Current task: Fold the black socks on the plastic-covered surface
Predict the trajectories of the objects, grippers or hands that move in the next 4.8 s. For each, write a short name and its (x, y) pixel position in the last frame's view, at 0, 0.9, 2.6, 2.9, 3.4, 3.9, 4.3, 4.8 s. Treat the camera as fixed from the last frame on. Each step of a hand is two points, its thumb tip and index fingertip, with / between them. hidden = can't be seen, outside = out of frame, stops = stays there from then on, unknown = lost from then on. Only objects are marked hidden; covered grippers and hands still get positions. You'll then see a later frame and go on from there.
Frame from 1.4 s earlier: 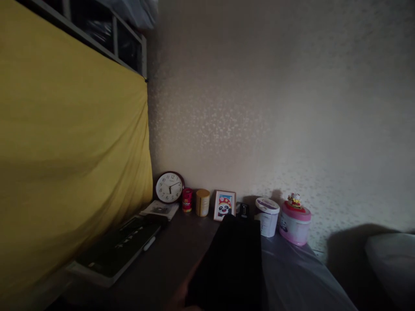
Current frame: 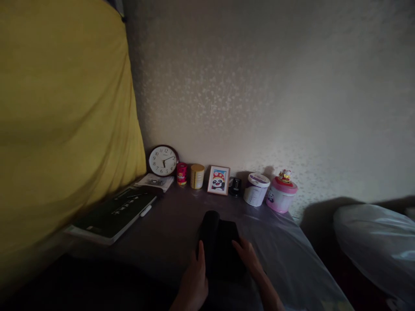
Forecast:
black folding umbrella: (217, 246) (211, 244) (216, 245) (216, 246) (216, 245) (216, 245) (211, 247) (208, 251)
left hand: (198, 279)/(201, 242) (202, 270)/(201, 253) (203, 276)/(204, 243) (195, 277)/(200, 242) (197, 280)/(203, 244) (196, 279)/(204, 245) (197, 278)/(202, 245) (195, 278)/(195, 241)

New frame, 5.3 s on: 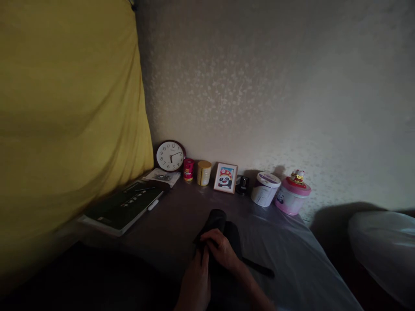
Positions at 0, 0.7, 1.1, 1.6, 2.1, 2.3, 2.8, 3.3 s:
right hand: (210, 241)/(201, 239) (215, 217)/(212, 212) (206, 226)/(204, 231) (236, 220)/(233, 218) (240, 228)/(236, 234) (237, 228)/(233, 234) (232, 219)/(228, 224) (214, 218)/(214, 217)

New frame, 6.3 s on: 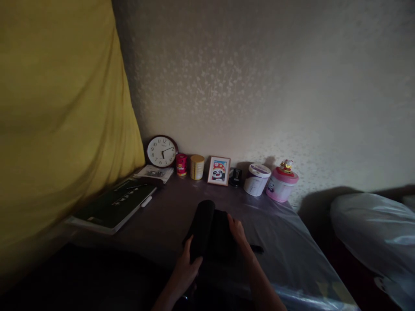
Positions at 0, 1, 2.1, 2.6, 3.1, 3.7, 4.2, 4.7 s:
left hand: (199, 254)/(193, 236) (199, 264)/(195, 241) (194, 262)/(200, 235) (195, 263)/(200, 234) (194, 265)/(200, 234) (194, 266)/(199, 234) (195, 262)/(199, 231) (194, 261)/(203, 234)

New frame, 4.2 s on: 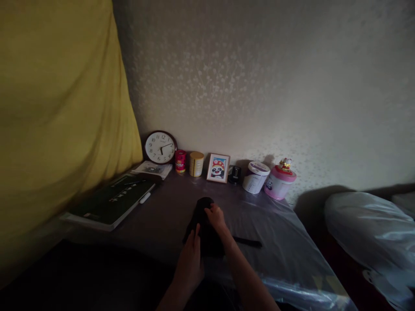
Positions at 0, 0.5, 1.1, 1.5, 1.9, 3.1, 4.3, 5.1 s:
black folding umbrella: (206, 227) (206, 229) (206, 229) (208, 229) (207, 227) (205, 227) (202, 223) (197, 223)
left hand: (195, 258)/(199, 227) (194, 257)/(203, 230) (194, 258)/(197, 232) (195, 258)/(197, 231) (195, 257)/(196, 230) (195, 256)/(196, 230) (193, 251)/(191, 227) (189, 251)/(190, 229)
right hand: (207, 209)/(208, 204) (200, 214)/(196, 209) (201, 213)/(195, 212) (213, 200)/(209, 199) (222, 210)/(217, 213) (216, 221)/(212, 220) (211, 212)/(208, 209) (200, 211)/(198, 206)

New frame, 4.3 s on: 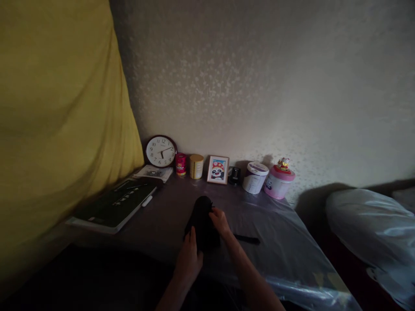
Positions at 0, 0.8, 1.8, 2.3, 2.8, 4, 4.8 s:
black folding umbrella: (203, 224) (198, 224) (197, 223) (201, 224) (200, 224) (199, 223) (194, 223)
right hand: (211, 213)/(208, 210) (200, 213)/(199, 208) (193, 207)/(188, 209) (218, 206)/(214, 207) unknown

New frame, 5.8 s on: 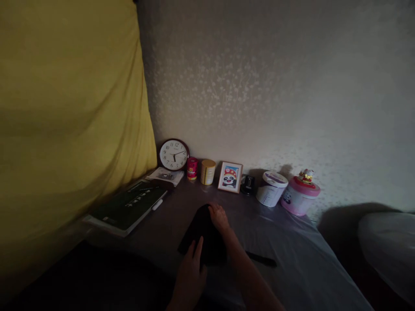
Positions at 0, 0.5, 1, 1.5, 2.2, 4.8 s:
black folding umbrella: (206, 234) (206, 236) (205, 235) (204, 234) (198, 232) (233, 250)
left hand: (198, 266)/(201, 238) (199, 265)/(200, 237) (197, 262)/(197, 237) (198, 262)/(197, 237) (198, 262)/(205, 242) (234, 295)/(228, 275)

